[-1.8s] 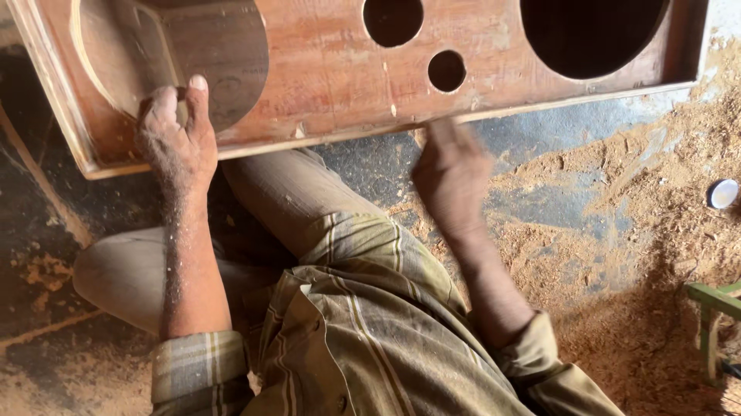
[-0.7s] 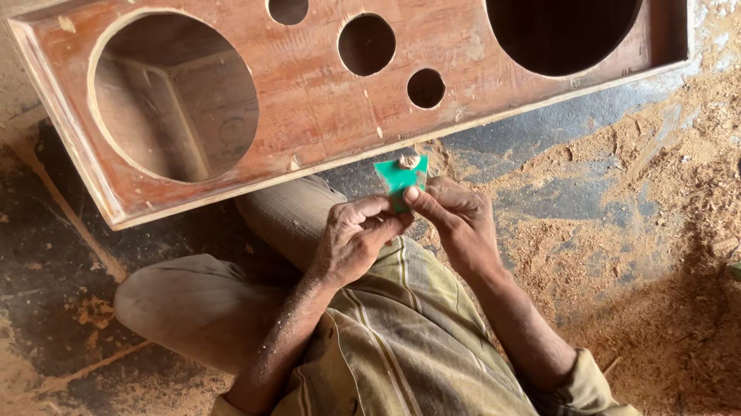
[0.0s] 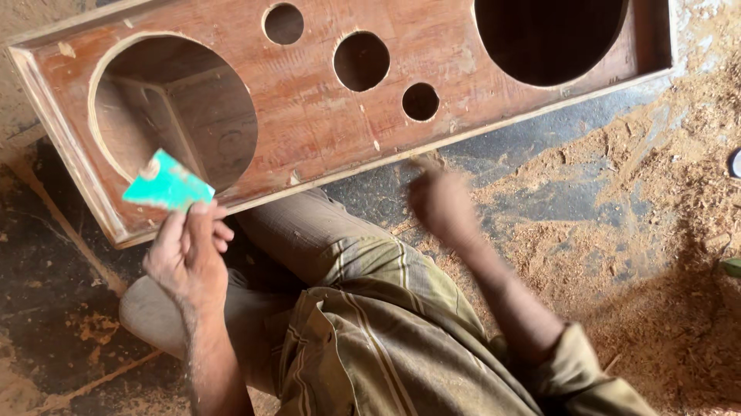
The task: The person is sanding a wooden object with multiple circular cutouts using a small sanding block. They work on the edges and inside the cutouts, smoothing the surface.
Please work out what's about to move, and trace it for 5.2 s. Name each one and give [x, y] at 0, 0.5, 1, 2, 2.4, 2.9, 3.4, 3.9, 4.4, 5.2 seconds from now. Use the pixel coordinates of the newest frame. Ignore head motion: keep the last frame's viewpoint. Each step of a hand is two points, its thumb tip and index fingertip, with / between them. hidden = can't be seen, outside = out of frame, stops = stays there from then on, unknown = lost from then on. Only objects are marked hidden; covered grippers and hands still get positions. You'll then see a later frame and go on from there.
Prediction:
green plastic putty scraper: [168, 185] [160, 218] [222, 232] [224, 147] [221, 150] [226, 148] [224, 149] stops
left hand: [204, 209]/[212, 200] [193, 239]/[201, 233] [235, 265]/[238, 263] [246, 171]/[247, 180] [249, 176]/[243, 177] [253, 174]/[247, 178] [251, 174]/[244, 176] [254, 179]/[244, 176] [250, 178]/[240, 174] [243, 171]/[237, 174]
right hand: [437, 174]/[433, 180] [424, 190]/[423, 164] [310, 213]/[246, 208] [199, 84]/[104, 61] [139, 67]/[71, 62] [158, 55]/[87, 49] [213, 27]/[168, 28] outside/[94, 34] [298, 1]/[234, 28] [265, 15]/[187, 31]

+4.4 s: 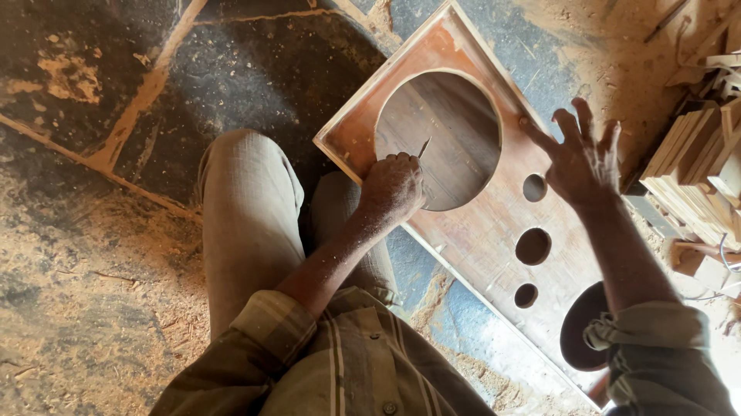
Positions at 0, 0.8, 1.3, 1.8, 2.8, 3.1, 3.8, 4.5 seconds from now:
green plastic putty scraper: [424, 149] [423, 148] [441, 142] [216, 226] [229, 221] stops
left hand: [417, 182]/[408, 172] [419, 175]/[404, 169] [424, 168]/[420, 168] [233, 245]/[247, 250] [246, 241]/[258, 242] [247, 245]/[257, 243] [245, 248]/[256, 252] [246, 248]/[256, 252]
right hand: [559, 153]/[522, 125] [551, 144]/[510, 101] [495, 149]/[512, 119] [422, 95]/[470, 86] [392, 47]/[436, 24] [381, 33]/[402, 10] [383, 73]/[415, 27] [384, 90]/[393, 42]

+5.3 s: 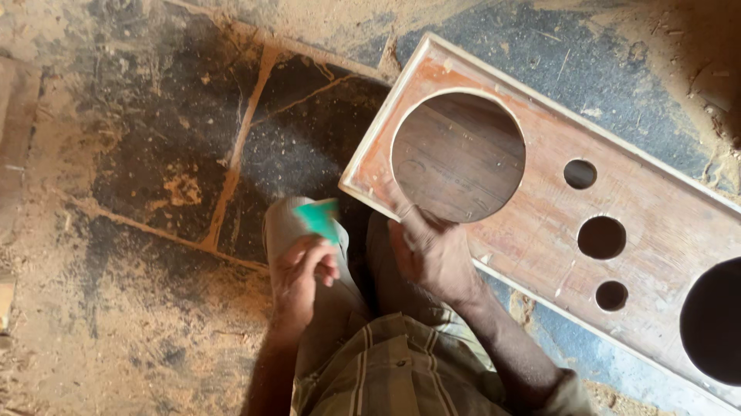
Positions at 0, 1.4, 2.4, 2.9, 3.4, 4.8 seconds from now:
wooden speaker box with circular cutouts: [596, 236] [578, 241] [591, 262] [595, 272] [597, 265] [580, 283]
green plastic putty scraper: [318, 218] [440, 62] hidden hidden [489, 76] hidden
left hand: [320, 240]/[329, 246] [443, 259]/[429, 193] [435, 263]/[433, 198] [433, 262]/[435, 196] [431, 260]/[429, 197] [423, 264]/[427, 208]
right hand: [397, 221]/[395, 174] [450, 52]/[447, 60] [511, 96]/[475, 51] [620, 198]/[586, 150] [509, 61]/[503, 65] [531, 126]/[487, 78]

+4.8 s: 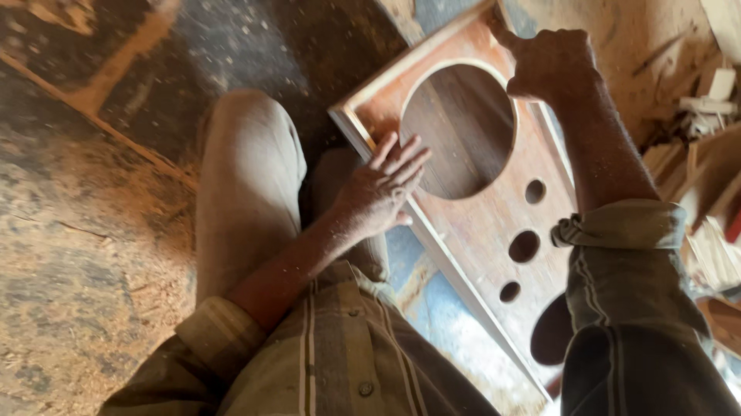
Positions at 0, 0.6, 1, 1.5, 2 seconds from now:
wooden speaker box with circular cutouts: [518, 239] [521, 234] [519, 247] [512, 242] [527, 227]
left hand: [407, 221]/[418, 164] [405, 218]/[416, 157] [403, 219]/[414, 158] [393, 213]/[409, 153] [398, 208]/[402, 149]
right hand: [528, 94]/[499, 31] [587, 229]/[565, 179] [520, 108]/[505, 47] [559, 213]/[545, 162] [560, 309]/[573, 302]

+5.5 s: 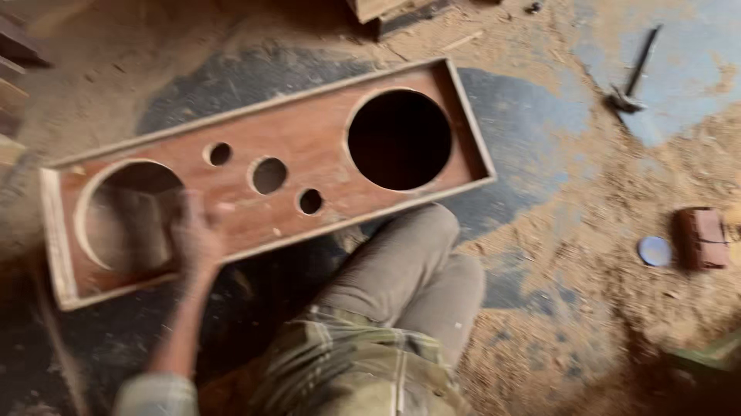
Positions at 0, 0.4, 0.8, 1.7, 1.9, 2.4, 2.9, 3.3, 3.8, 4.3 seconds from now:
green plastic putty scraper: hidden [345, 198] [306, 171] [273, 69] stops
left hand: [233, 225]/[223, 198] [339, 216]/[349, 224] [299, 182]/[302, 201] [275, 77]/[270, 86] stops
right hand: [656, 250]/[664, 241] [363, 214]/[360, 213] [367, 192]/[338, 162] [394, 65]/[433, 71] [394, 55]/[436, 69] [399, 40]/[430, 48] [401, 76]/[446, 65] [397, 64]/[436, 52] [414, 81]/[444, 53] [411, 85]/[426, 48]

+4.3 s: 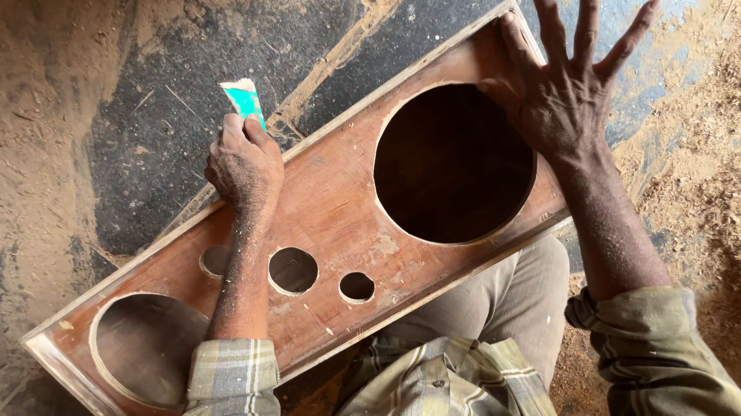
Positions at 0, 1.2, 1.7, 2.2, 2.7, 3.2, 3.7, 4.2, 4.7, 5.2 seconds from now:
right hand: [483, 88]/[507, 7] [473, 54]/[513, 43] [481, 43]/outside [462, 53]/[516, 0] [482, 59]/outside [464, 95]/[506, 24] [466, 94]/[500, 42] [465, 83]/[510, 11] [468, 99]/[505, 42] [449, 100]/[515, 44]

